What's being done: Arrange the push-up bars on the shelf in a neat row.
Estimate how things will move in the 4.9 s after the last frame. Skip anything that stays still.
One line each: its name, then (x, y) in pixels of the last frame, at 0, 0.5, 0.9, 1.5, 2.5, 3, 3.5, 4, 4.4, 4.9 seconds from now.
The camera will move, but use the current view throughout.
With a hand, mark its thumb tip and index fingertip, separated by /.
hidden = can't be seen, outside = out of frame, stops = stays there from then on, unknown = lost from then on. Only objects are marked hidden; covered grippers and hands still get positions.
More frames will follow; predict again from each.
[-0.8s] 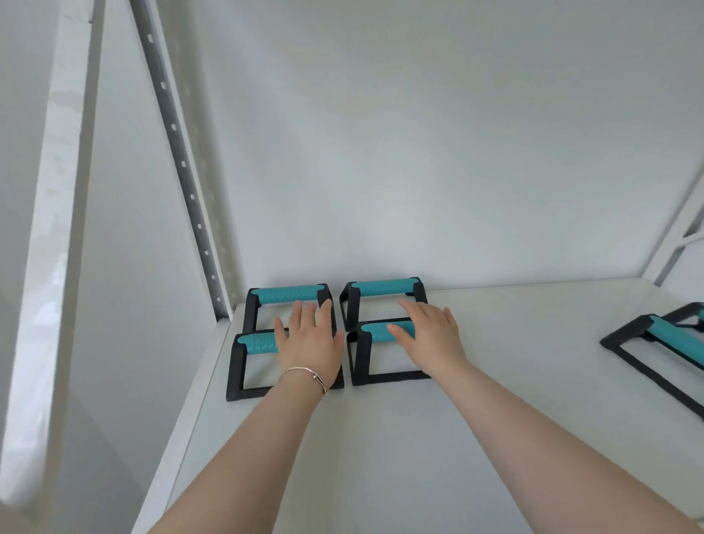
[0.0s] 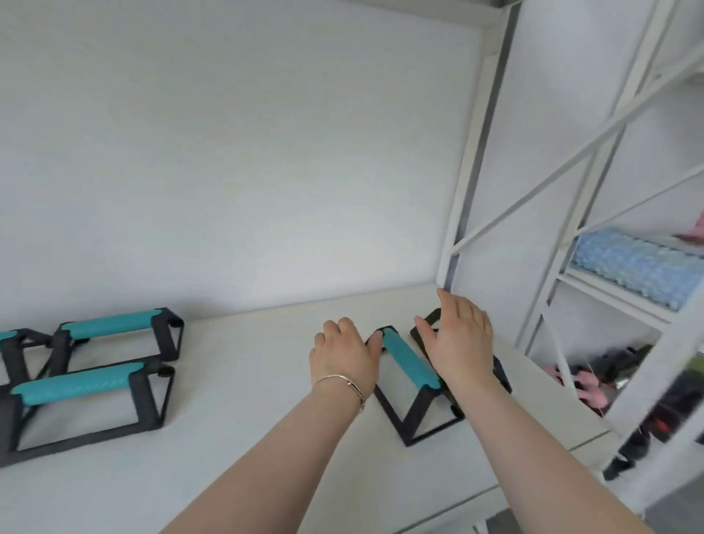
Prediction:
black push-up bar with teal grip: (411, 380) (407, 384) (349, 394) outside outside outside outside stops
black push-up bar with teal grip: (462, 352) (456, 353) (434, 369) (221, 466) (78, 504) (72, 504) (82, 504) stops
left hand: (381, 332)/(351, 332) (430, 353)/(388, 354) (360, 378)/(348, 347) outside outside outside outside outside outside outside
right hand: (423, 317)/(446, 293) (441, 343)/(467, 327) (422, 361)/(433, 348) (159, 468)/(158, 445) outside/(18, 476) outside/(6, 480) (6, 393)/(52, 365) (58, 388)/(60, 369) stops

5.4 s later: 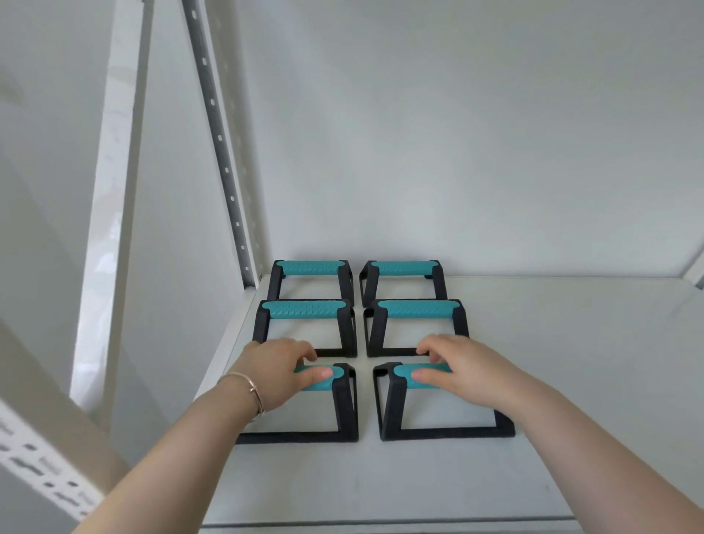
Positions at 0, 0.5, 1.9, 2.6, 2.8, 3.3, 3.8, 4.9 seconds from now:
black push-up bar with teal grip: (443, 396) (433, 391) stops
right hand: (413, 371)/(418, 357) (405, 369)/(415, 365) (395, 366)/(392, 350) (391, 364)/(394, 352) stops

